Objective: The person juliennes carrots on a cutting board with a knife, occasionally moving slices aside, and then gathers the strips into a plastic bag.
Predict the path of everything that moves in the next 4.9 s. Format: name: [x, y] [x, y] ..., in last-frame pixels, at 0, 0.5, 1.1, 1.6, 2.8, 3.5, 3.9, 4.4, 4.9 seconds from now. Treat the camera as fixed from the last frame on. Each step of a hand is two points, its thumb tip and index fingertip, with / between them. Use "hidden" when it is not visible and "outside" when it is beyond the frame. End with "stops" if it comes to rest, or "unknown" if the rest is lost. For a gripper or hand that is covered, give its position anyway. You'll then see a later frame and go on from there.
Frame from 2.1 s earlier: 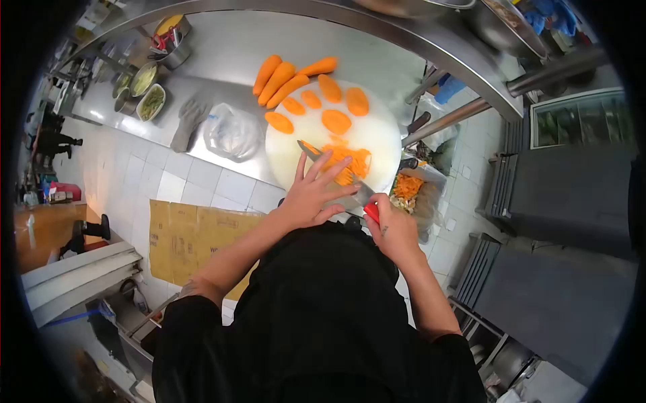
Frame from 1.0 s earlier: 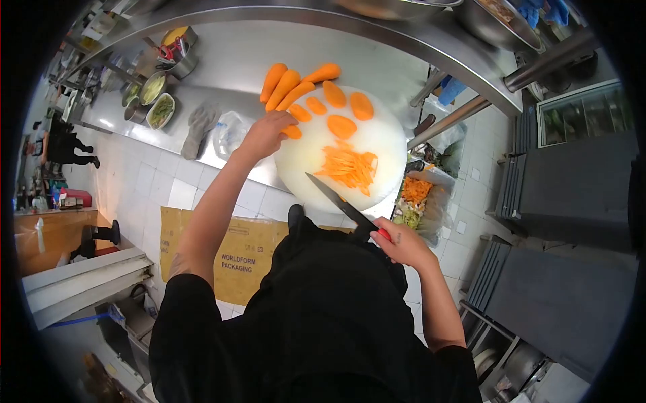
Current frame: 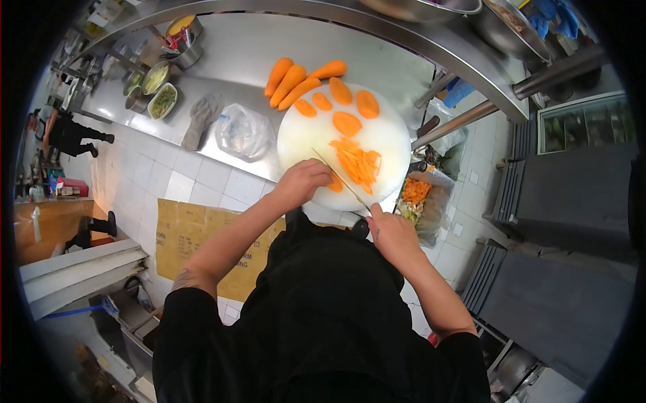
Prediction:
red-handled kitchen knife: [354, 193] [346, 186] [342, 186] [343, 190] [337, 186] [336, 185] [356, 190] [359, 183] [350, 185]
oval carrot slice stack: [305, 108] [305, 108] [305, 108] [305, 108] [305, 108] [305, 108] [305, 108] [307, 147] [332, 182]
left hand: [319, 185]/[327, 183] [315, 185]/[327, 182] [315, 185]/[326, 184] [315, 185]/[324, 184] [314, 184]/[322, 183] [313, 184]/[321, 183] [297, 137]/[304, 131] [297, 149]/[304, 142] [319, 187]/[327, 184]
right hand: [369, 219]/[377, 216] [358, 211]/[366, 208] [354, 210]/[362, 207] [357, 217]/[365, 213] [349, 211]/[358, 207] [346, 211]/[356, 206] [369, 218]/[380, 217] [368, 207]/[377, 205] [361, 208]/[368, 206]

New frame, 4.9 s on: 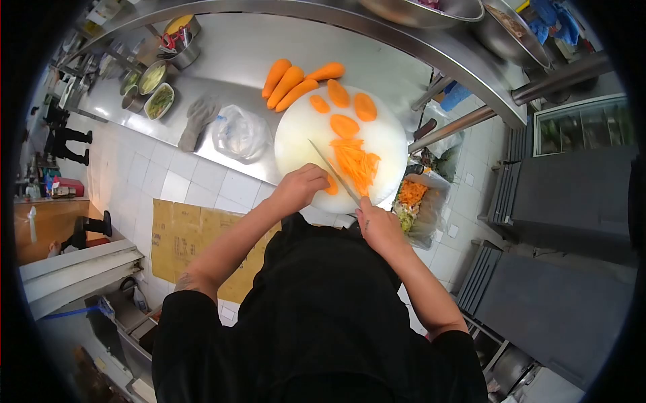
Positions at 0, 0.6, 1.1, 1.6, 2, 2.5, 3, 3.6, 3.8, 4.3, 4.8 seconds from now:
red-handled kitchen knife: [347, 187] [340, 190] [340, 193] [347, 188] [337, 188] [339, 191] [338, 190] [357, 184] [351, 185] [398, 221] [350, 211]
left hand: [316, 189]/[324, 187] [316, 186]/[324, 186] [316, 187]/[323, 186] [318, 185]/[323, 185] [315, 184]/[320, 184] [315, 184]/[318, 185] [315, 183]/[319, 184] [322, 185]/[325, 176] [347, 213]/[357, 194] [337, 183]/[351, 168] [308, 119]/[318, 112]
right hand: [358, 211]/[365, 209] [352, 214]/[360, 211] [350, 217]/[359, 213] [358, 212]/[367, 208] [351, 212]/[359, 207] [352, 214]/[360, 211] [350, 214]/[358, 210] [365, 216]/[371, 199] [364, 219]/[366, 199] [419, 256]/[423, 241] [370, 235]/[373, 226]

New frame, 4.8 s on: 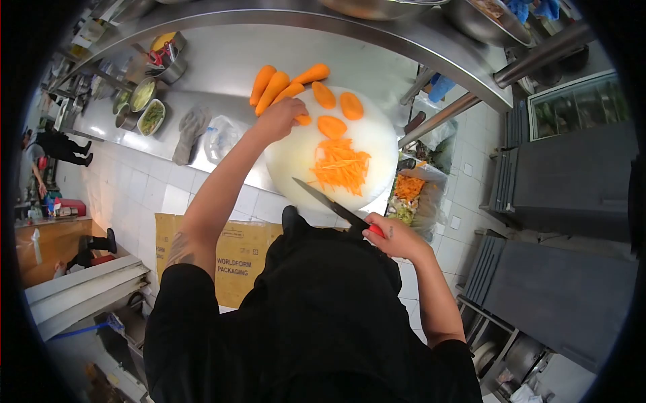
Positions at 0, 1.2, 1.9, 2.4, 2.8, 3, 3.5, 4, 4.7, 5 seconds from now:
red-handled kitchen knife: [343, 212] [334, 193] [333, 194] [329, 194] [330, 197] [328, 194] [325, 196] [336, 186] [360, 198] [385, 215]
oval carrot slice stack: [301, 118] [319, 188] [318, 189] [317, 190] [316, 191] [317, 190] [314, 190] hidden hidden hidden
left hand: [295, 123]/[304, 115] [306, 193]/[316, 191] [306, 192]/[312, 191] [306, 192]/[311, 191] [304, 193]/[310, 192] [304, 194]/[311, 193] [303, 194]/[310, 192] [306, 192]/[313, 190] [333, 196]/[346, 178] [326, 188]/[340, 170]
right hand: [364, 233]/[367, 224] [350, 217]/[358, 215] [347, 218]/[356, 214] [344, 217]/[353, 214] [344, 219]/[353, 216] [342, 217]/[351, 215] [340, 219]/[348, 216] [349, 214]/[358, 208] [373, 226]/[376, 211] [406, 249]/[412, 236]

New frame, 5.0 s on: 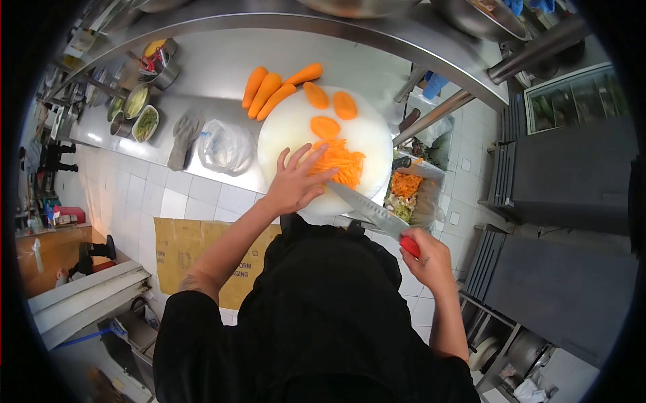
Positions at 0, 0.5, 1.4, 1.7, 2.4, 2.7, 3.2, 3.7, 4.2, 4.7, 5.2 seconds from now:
red-handled kitchen knife: [381, 216] [347, 218] [339, 192] [338, 196] [335, 196] [333, 193] [334, 193] [327, 191] [328, 193] [324, 191] [321, 191]
oval carrot slice stack: [316, 96] [317, 98] [314, 189] stops
left hand: [320, 190]/[334, 171] [308, 108]/[323, 93] [304, 194]/[310, 180] [305, 196]/[314, 193] [303, 197]/[314, 193] [303, 197]/[314, 193] stops
right hand: [403, 250]/[408, 236] [370, 242]/[374, 233] [353, 217]/[362, 214] [355, 219]/[363, 216] [352, 219]/[360, 215] [349, 218]/[357, 212] [350, 217]/[359, 213] [343, 215]/[352, 212] [343, 217]/[352, 212] [338, 215]/[346, 210] [336, 215]/[345, 210]

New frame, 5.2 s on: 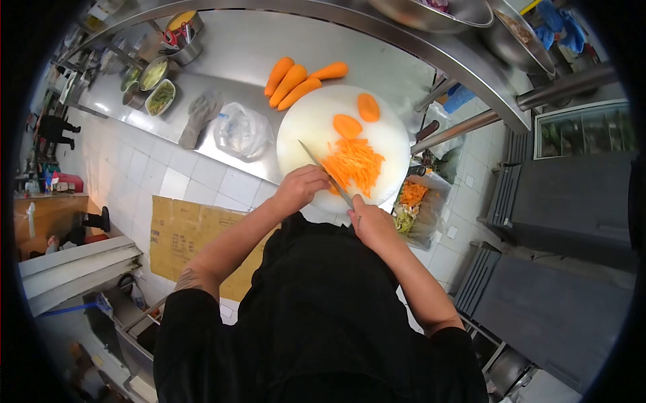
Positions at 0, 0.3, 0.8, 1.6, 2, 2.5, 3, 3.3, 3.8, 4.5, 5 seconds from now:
red-handled kitchen knife: [338, 187] [338, 189] [342, 189] [343, 193] [349, 197] [336, 201] [347, 192] [353, 180] [371, 191] [374, 202] [349, 187]
oval carrot slice stack: [347, 125] [347, 125] [347, 125] [347, 125] [347, 125] [348, 128] [318, 130] [317, 180] stops
left hand: [316, 187]/[326, 187] [317, 187]/[325, 186] [317, 187]/[326, 186] [317, 185]/[321, 186] [327, 137]/[330, 131] [338, 133]/[346, 118] [320, 132]/[322, 121] [313, 179]/[317, 167] [352, 203]/[365, 182] [306, 180]/[311, 163] [309, 190]/[317, 184]
right hand: [350, 213]/[359, 210] [350, 213]/[358, 209] [354, 217]/[364, 212] [353, 216]/[363, 214] [365, 224]/[375, 223] [348, 223]/[357, 221] [357, 215]/[366, 213] [361, 208]/[370, 202] [377, 219]/[384, 204] [387, 236]/[392, 226] [365, 212]/[370, 205]

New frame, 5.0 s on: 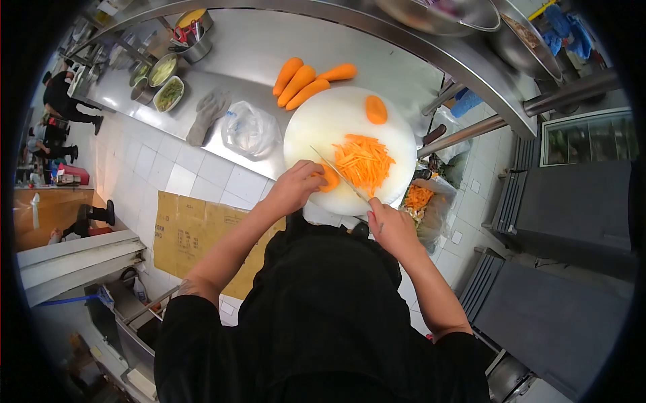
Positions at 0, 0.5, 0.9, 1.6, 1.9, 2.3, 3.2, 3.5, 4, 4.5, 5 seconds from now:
red-handled kitchen knife: [354, 188] [354, 190] [351, 190] [347, 193] [343, 189] [339, 184] [337, 187] [337, 188] [352, 184] [344, 188] [340, 187]
right hand: [370, 214]/[375, 208] [367, 215]/[374, 213] [366, 216]/[372, 213] [360, 218]/[368, 215] [356, 214]/[364, 212] [350, 211]/[359, 207] [348, 212]/[357, 207] [348, 212]/[357, 206] [364, 209]/[372, 206] [354, 211]/[363, 206] [351, 213]/[360, 208]

